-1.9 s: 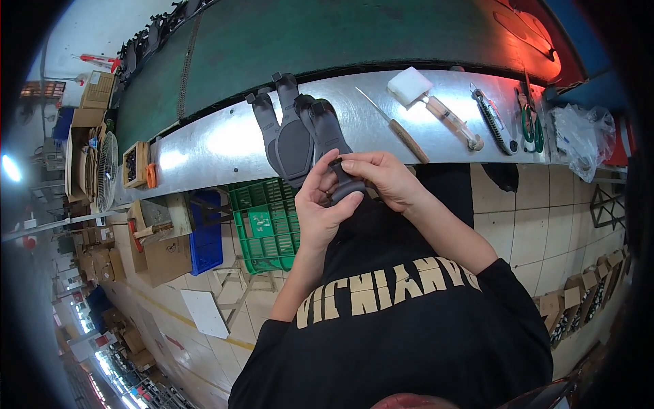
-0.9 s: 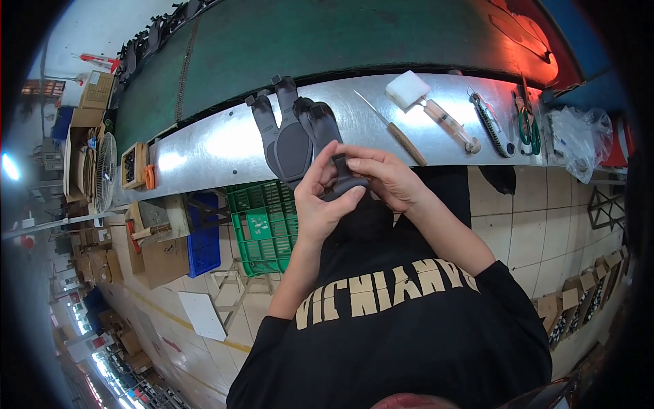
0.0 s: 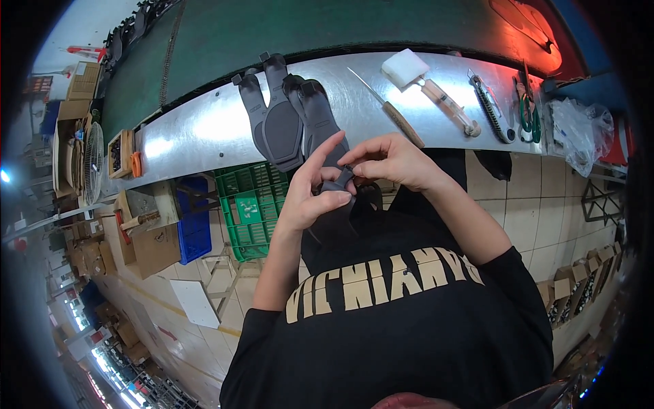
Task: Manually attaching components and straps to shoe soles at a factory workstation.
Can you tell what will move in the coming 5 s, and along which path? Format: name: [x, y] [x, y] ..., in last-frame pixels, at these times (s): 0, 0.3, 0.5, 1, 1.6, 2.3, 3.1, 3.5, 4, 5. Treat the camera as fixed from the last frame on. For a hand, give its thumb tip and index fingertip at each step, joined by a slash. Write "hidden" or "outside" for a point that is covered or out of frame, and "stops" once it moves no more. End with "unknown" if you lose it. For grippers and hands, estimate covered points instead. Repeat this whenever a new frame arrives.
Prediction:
dark high-heeled sandal: [340, 188] [346, 194] [350, 193] [353, 194] [356, 193] [359, 196] [364, 200] [364, 202] [365, 200] [382, 187]
left hand: [345, 197]/[340, 136] [353, 205]/[346, 139] [357, 204]/[345, 138] [362, 202]/[346, 141] [365, 202]/[345, 140] [370, 207]/[366, 167] [373, 210]/[370, 170] unknown
right hand: [358, 171]/[345, 166] [361, 176]/[350, 171] [361, 174]/[350, 171] [362, 174]/[350, 170] [364, 172]/[348, 166] [372, 176]/[371, 178] [371, 177]/[374, 180] [371, 178]/[373, 182] [372, 177]/[373, 179] [385, 169]/[389, 170]

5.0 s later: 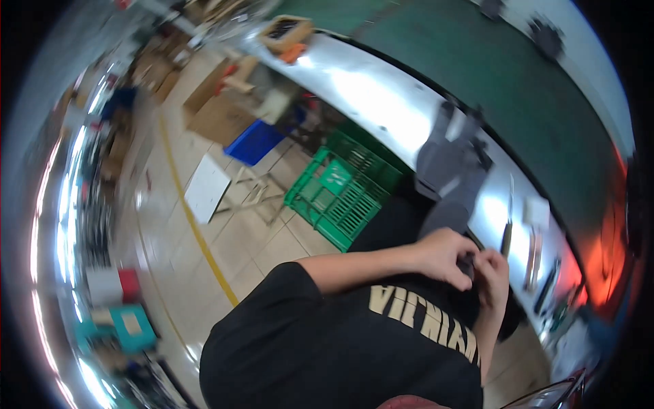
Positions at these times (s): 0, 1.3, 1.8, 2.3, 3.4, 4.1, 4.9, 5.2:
dark high-heeled sandal: [466, 268] [448, 253] [448, 261] [448, 267] [452, 264] [456, 269] [451, 236] [455, 235]
left hand: [463, 283]/[475, 260] [451, 264]/[467, 227] [450, 276]/[468, 246] [450, 282]/[467, 253] [455, 278]/[467, 245] [460, 286]/[474, 244] [462, 252]/[472, 207] [464, 221]/[479, 195]
right hand: [476, 258]/[477, 261] [469, 245]/[468, 240] [471, 255]/[469, 256] [466, 261]/[466, 262] [470, 259]/[467, 254] [475, 261]/[479, 258] [481, 247]/[468, 250] [442, 249]/[448, 240]

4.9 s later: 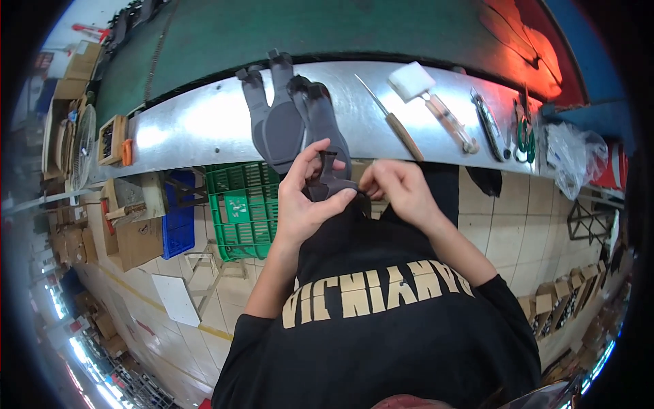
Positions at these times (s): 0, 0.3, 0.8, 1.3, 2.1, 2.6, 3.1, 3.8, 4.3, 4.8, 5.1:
dark high-heeled sandal: [333, 188] [335, 185] [327, 195] [328, 198] [325, 205] [319, 210] [316, 211] [310, 212] [323, 196] [346, 199] [347, 201]
left hand: [354, 193]/[331, 144] [329, 167]/[327, 128] [324, 157]/[331, 137] [324, 161]/[331, 144] [323, 172]/[330, 156] [316, 173]/[323, 162] [317, 175]/[324, 161] [311, 177]/[316, 167] [325, 196]/[323, 153] [358, 216]/[335, 159] [359, 216]/[335, 163]
right hand: [373, 170]/[365, 182] [334, 206]/[336, 193] [331, 217]/[345, 216] [331, 218]/[343, 217] [333, 228]/[344, 224] [327, 233]/[336, 226] [326, 234]/[336, 227] [322, 235]/[331, 227] [331, 221]/[336, 212] [345, 175]/[323, 155] [344, 177]/[324, 160]

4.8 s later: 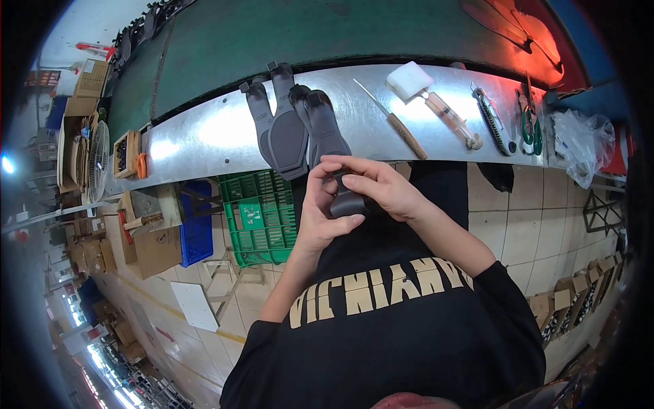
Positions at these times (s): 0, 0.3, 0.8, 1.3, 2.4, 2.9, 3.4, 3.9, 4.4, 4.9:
dark high-heeled sandal: [349, 202] [351, 204] [358, 206] [361, 205] [348, 208] [350, 208] [358, 206] [369, 207] stops
left hand: [361, 219]/[337, 163] [363, 219]/[338, 168] [370, 218]/[345, 175] [374, 218]/[349, 175] [347, 225]/[346, 170] [352, 225]/[347, 171] [369, 222]/[352, 173] [382, 219]/[360, 168] [380, 214]/[360, 167] [380, 213]/[359, 166]
right hand: [346, 179]/[325, 161] [346, 180]/[327, 165] [353, 185]/[333, 170] [354, 185]/[335, 175] [354, 183]/[339, 181] [354, 181]/[341, 182] [358, 183]/[343, 186] [362, 190]/[347, 188] [360, 187]/[347, 185] [359, 185]/[345, 186]

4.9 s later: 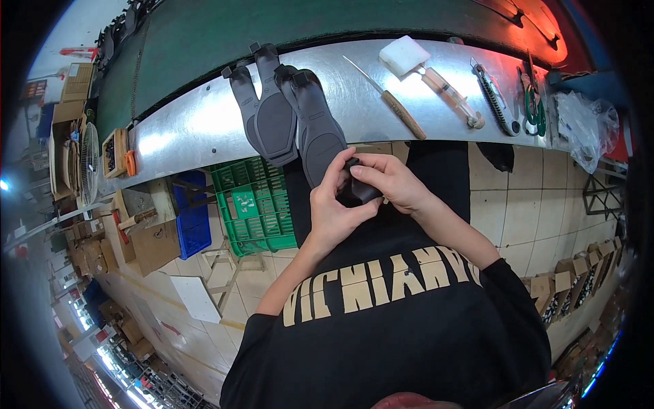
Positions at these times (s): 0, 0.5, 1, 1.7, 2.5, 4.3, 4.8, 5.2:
dark high-heeled sandal: [364, 190] [363, 190] [339, 183] [331, 203] [334, 210] [333, 223] [332, 225] [330, 212]
left hand: [377, 198]/[353, 148] [375, 198]/[354, 150] [342, 185]/[326, 144] [315, 173]/[314, 164] [303, 184]/[314, 179] [309, 202]/[317, 196] [311, 197]/[316, 197] [316, 194]/[318, 173]
right hand: [354, 169]/[339, 170] [355, 167]/[339, 169] [356, 201]/[348, 167] [350, 214]/[333, 185] [352, 217]/[338, 195] [347, 230]/[338, 209] [347, 233]/[337, 211] [348, 221]/[336, 195]

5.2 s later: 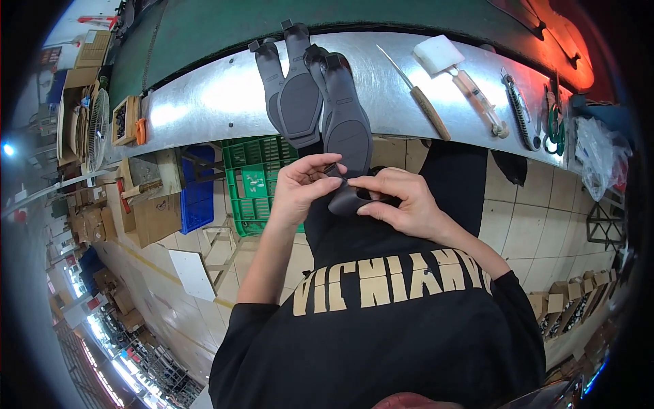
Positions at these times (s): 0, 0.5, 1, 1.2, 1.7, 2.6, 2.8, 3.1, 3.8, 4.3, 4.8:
dark high-heeled sandal: [347, 200] [347, 200] [354, 176] [360, 182] [371, 203] [367, 200] [373, 195] [379, 190] [382, 186] [376, 186] [374, 186]
left hand: [335, 180]/[339, 159] [326, 149]/[339, 154] [326, 166]/[347, 132] [369, 187]/[366, 146] [386, 216]/[385, 158] [383, 212]/[381, 157] [392, 206]/[370, 140] [397, 200]/[362, 134] [401, 194]/[372, 136] [394, 194]/[369, 138] [392, 194]/[367, 137]
right hand: [365, 211]/[356, 184] [365, 211]/[354, 185] [374, 188]/[367, 163] [403, 155]/[388, 152] [380, 175]/[382, 175] [391, 164]/[383, 172] [383, 175]/[373, 161] [379, 170]/[372, 153] [381, 162]/[375, 150] [379, 165]/[372, 151] [379, 161]/[369, 149]

